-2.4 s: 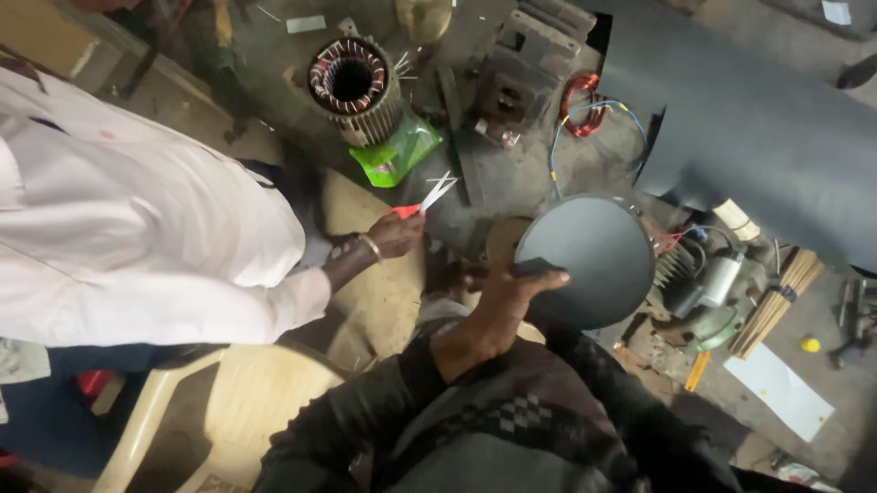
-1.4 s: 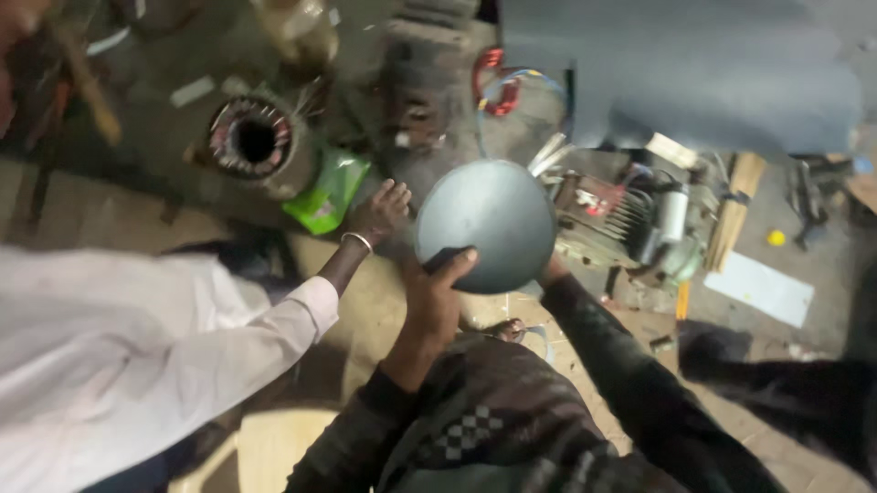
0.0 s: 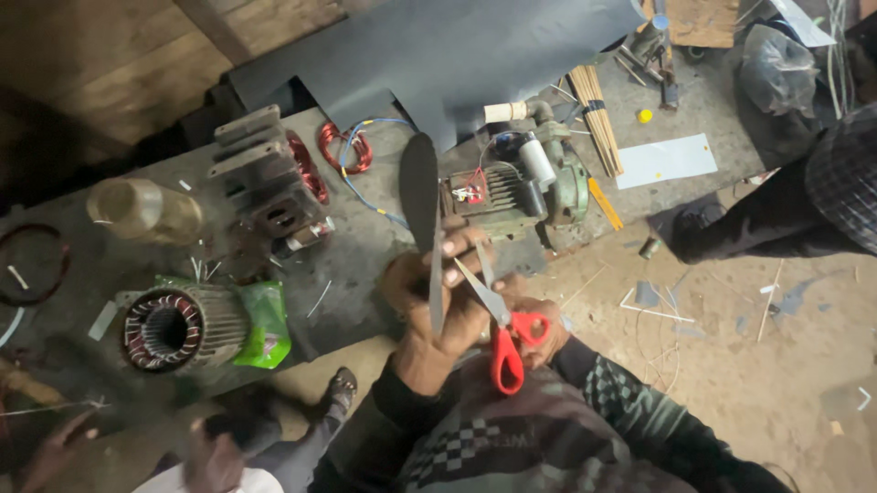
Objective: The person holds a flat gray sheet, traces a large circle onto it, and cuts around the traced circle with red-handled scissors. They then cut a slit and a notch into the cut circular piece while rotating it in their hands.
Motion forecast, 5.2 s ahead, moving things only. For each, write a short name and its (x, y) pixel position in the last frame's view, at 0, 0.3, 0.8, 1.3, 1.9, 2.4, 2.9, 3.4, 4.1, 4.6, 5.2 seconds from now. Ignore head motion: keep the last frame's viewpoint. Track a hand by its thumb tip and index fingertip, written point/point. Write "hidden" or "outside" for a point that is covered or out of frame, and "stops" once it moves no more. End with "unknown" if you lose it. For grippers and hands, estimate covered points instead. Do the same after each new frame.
gray circular sheet piece: (426, 226) (421, 233) (477, 219) (548, 250) (548, 237) (565, 248) (564, 242) (553, 251) (558, 209) (565, 219) (566, 205)
red-handled scissors: (502, 318) (514, 338) (616, 235) (631, 204) (637, 191) (645, 177) (653, 191) (654, 194) (661, 175) (674, 177) (677, 177)
left hand: (425, 255)/(434, 241) (421, 280)/(426, 268) (456, 268)/(443, 234) (517, 279)/(482, 229) (527, 264)/(463, 187) (528, 240)/(481, 184) (530, 246)/(489, 201) (517, 244)/(469, 191) (564, 279)/(486, 184) (550, 269)/(489, 191) (536, 263)/(485, 207)
right hand: (499, 346)/(489, 317) (506, 382)/(487, 355) (563, 290)/(557, 240) (520, 275)/(512, 217) (530, 262)/(524, 198) (543, 259)/(535, 191) (547, 259)/(543, 190) (554, 277)/(549, 202) (552, 244)/(564, 179) (543, 260)/(561, 191) (564, 253)/(572, 200)

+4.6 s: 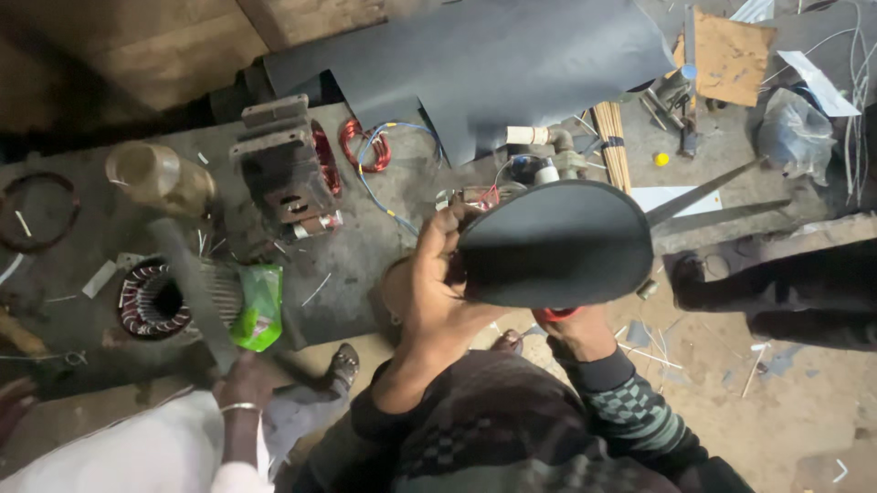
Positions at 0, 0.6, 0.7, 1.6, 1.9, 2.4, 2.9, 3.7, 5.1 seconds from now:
gray circular sheet piece: (555, 246) (557, 233) (555, 229) (546, 236) (542, 230) (538, 228) (532, 226) (531, 214) (518, 196)
red-handled scissors: (656, 222) (661, 222) (658, 221) (670, 217) (657, 214) (657, 206) (627, 215) (640, 217) (500, 270)
left hand: (532, 291)/(486, 209) (520, 282)/(480, 223) (517, 278)/(479, 226) (511, 278)/(476, 237) (509, 278)/(478, 243) (502, 274)/(472, 239) (502, 270)/(471, 241) (508, 267)/(467, 231) (507, 255)/(481, 213)
right hand: (530, 282)/(556, 220) (551, 278)/(566, 230) (544, 275)/(559, 227) (590, 254)/(589, 201) (548, 257)/(556, 216) (556, 239)/(558, 206) (520, 260)/(526, 226) (528, 255)/(546, 224) (463, 318)/(470, 285)

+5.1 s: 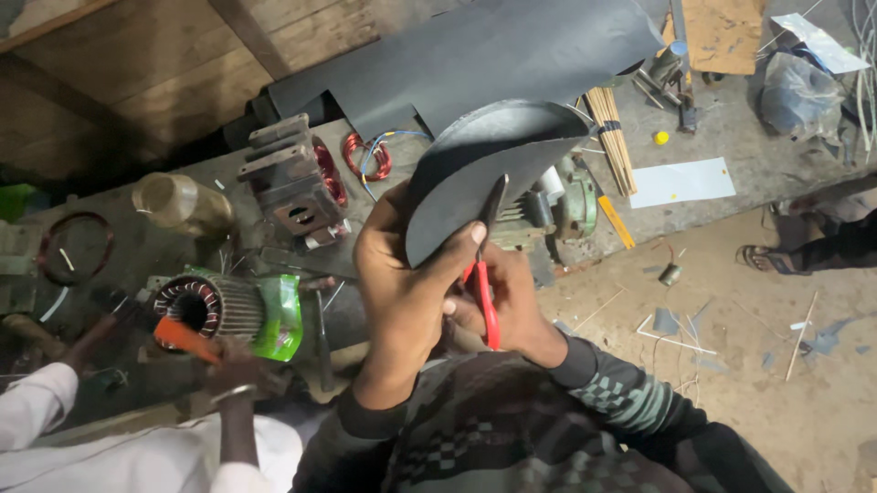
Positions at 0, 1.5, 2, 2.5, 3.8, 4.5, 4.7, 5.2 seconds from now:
gray circular sheet piece: (486, 171) (473, 228) (497, 266) (494, 279) (494, 299) (529, 287) (540, 292) (459, 242)
red-handled scissors: (482, 255) (481, 286) (494, 296) (495, 298) (565, 259) (601, 246) (596, 268) (583, 323)
left hand: (472, 231)/(444, 190) (461, 274)/(426, 240) (475, 302)/(443, 263) (470, 318)/(439, 265) (448, 305)/(436, 283) (497, 292)/(488, 271) (492, 299)/(481, 284) (450, 270)/(432, 268)
right hand: (446, 309)/(454, 274) (465, 360)/(454, 287) (452, 342)/(458, 306) (459, 331)/(467, 281) (482, 303)/(477, 276) (529, 284)/(516, 263) (536, 287)/(521, 268) (581, 363)/(548, 339)

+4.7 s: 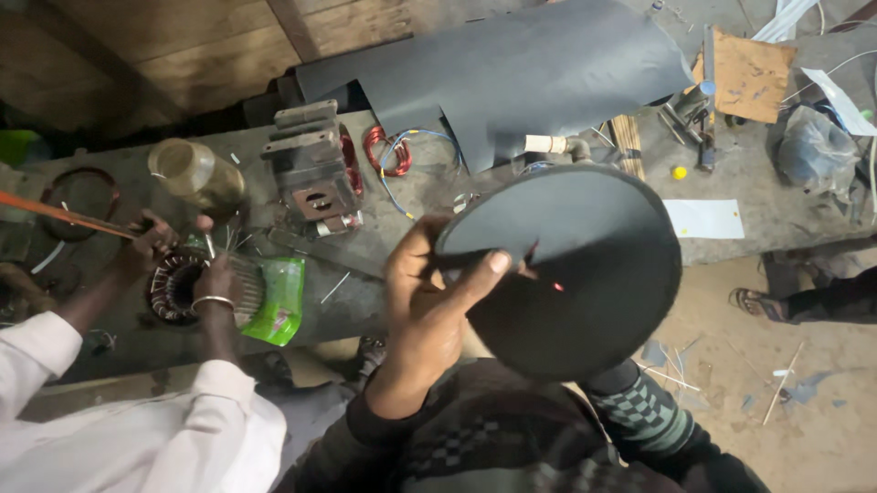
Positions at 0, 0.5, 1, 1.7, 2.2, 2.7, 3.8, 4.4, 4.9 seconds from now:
gray circular sheet piece: (562, 271) (450, 184) (505, 188) (540, 150) (534, 173) (496, 155) (529, 188) (536, 197) (524, 194)
red-handled scissors: (650, 244) (624, 324) (521, 278) (539, 218) (548, 226) (529, 232) (557, 246) (569, 259) (567, 252)
left hand: (491, 265)/(475, 242) (431, 224)/(405, 218) (480, 233)/(462, 223) (488, 181)/(478, 170) (502, 199)/(500, 184) (473, 201)/(471, 195) (482, 193)/(482, 178) (485, 224)/(490, 177) (482, 203)/(491, 192)
right hand: (553, 266)/(532, 243) (616, 386)/(564, 343) (527, 326)/(494, 326) (571, 271)/(524, 303) (556, 291)/(510, 298) (528, 301)/(514, 308) (529, 318)/(519, 311) (533, 319)/(536, 315) (539, 317)/(534, 307)

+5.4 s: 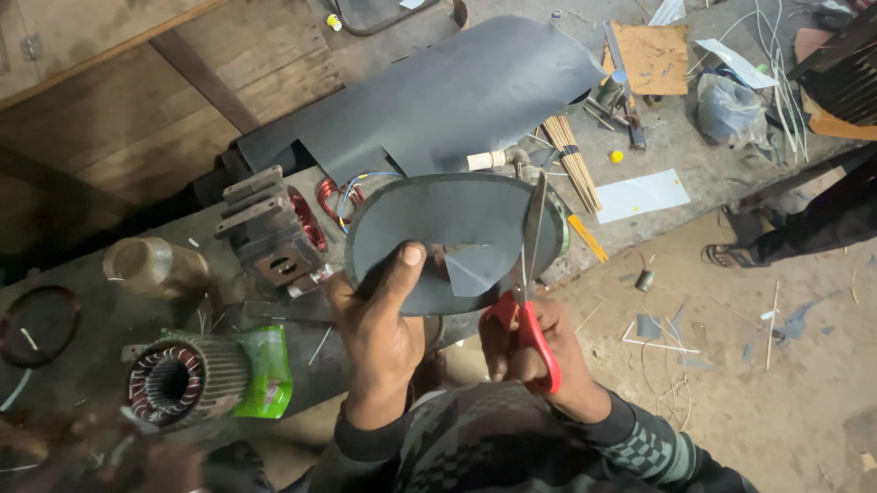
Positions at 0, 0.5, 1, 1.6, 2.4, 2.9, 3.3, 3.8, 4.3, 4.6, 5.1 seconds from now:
gray circular sheet piece: (455, 244) (450, 263) (478, 263) (468, 253) (459, 248) (441, 251) (422, 252) (466, 263) (433, 265) (426, 264) (436, 261)
red-handled scissors: (523, 285) (537, 288) (558, 282) (557, 285) (558, 293) (551, 302) (539, 309) (558, 302) (542, 316) (538, 321) (548, 318)
left hand: (416, 273)/(415, 252) (416, 262)/(417, 255) (439, 324)/(413, 291) (432, 288)/(412, 276) (417, 282)/(411, 267) (401, 282)/(395, 270) (364, 282)/(366, 272) (426, 298)/(419, 265) (385, 303)/(384, 276) (412, 295)/(391, 283) (393, 291)/(387, 279)
right hand: (504, 357)/(509, 344) (549, 378)/(514, 363) (522, 314)/(524, 339) (550, 334)/(510, 337) (553, 333)/(534, 366) (535, 355)/(534, 374) (529, 376)/(534, 380) (532, 364)/(535, 365) (524, 380)/(529, 382) (545, 400)/(530, 389) (572, 403)/(530, 387)

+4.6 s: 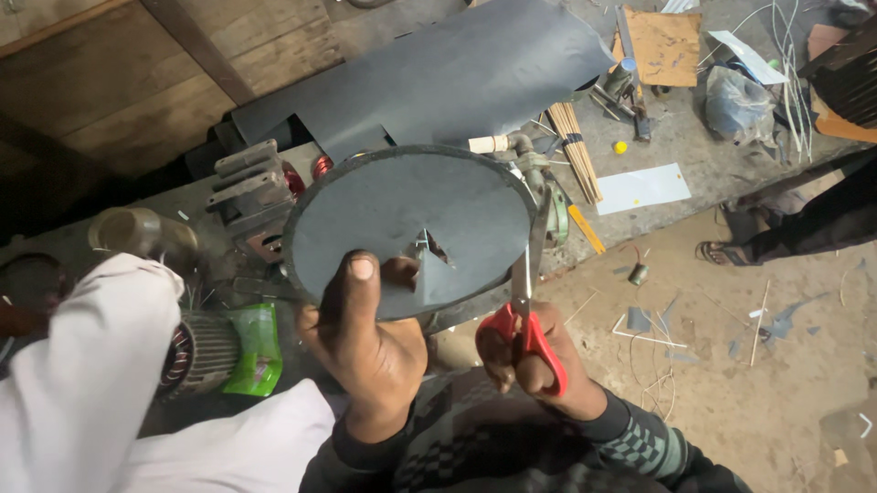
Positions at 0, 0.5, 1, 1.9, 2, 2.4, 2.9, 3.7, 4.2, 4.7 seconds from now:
gray circular sheet piece: (410, 233) (420, 230) (414, 239) (421, 245) (423, 242) (434, 241) (432, 248) (448, 250) (446, 250) (443, 259)
red-handled scissors: (522, 297) (532, 294) (532, 299) (540, 297) (542, 296) (544, 293) (545, 296) (557, 290) (551, 288) (543, 287)
left hand: (394, 263)/(373, 250) (374, 258)/(370, 247) (387, 276)/(374, 258) (386, 257)/(393, 255) (390, 254)/(397, 249) (401, 248)/(405, 245) (405, 250)/(411, 244) (427, 243)/(431, 238) (432, 232)/(430, 231) (430, 240)/(429, 239)
right hand: (524, 374)/(511, 365) (550, 377)/(512, 363) (523, 366)/(524, 369) (524, 376)/(538, 364) (527, 377)/(534, 358) (531, 374)/(537, 363) (522, 365)/(538, 360) (539, 358)/(547, 352) (537, 354)/(545, 353) (540, 363)/(538, 356)

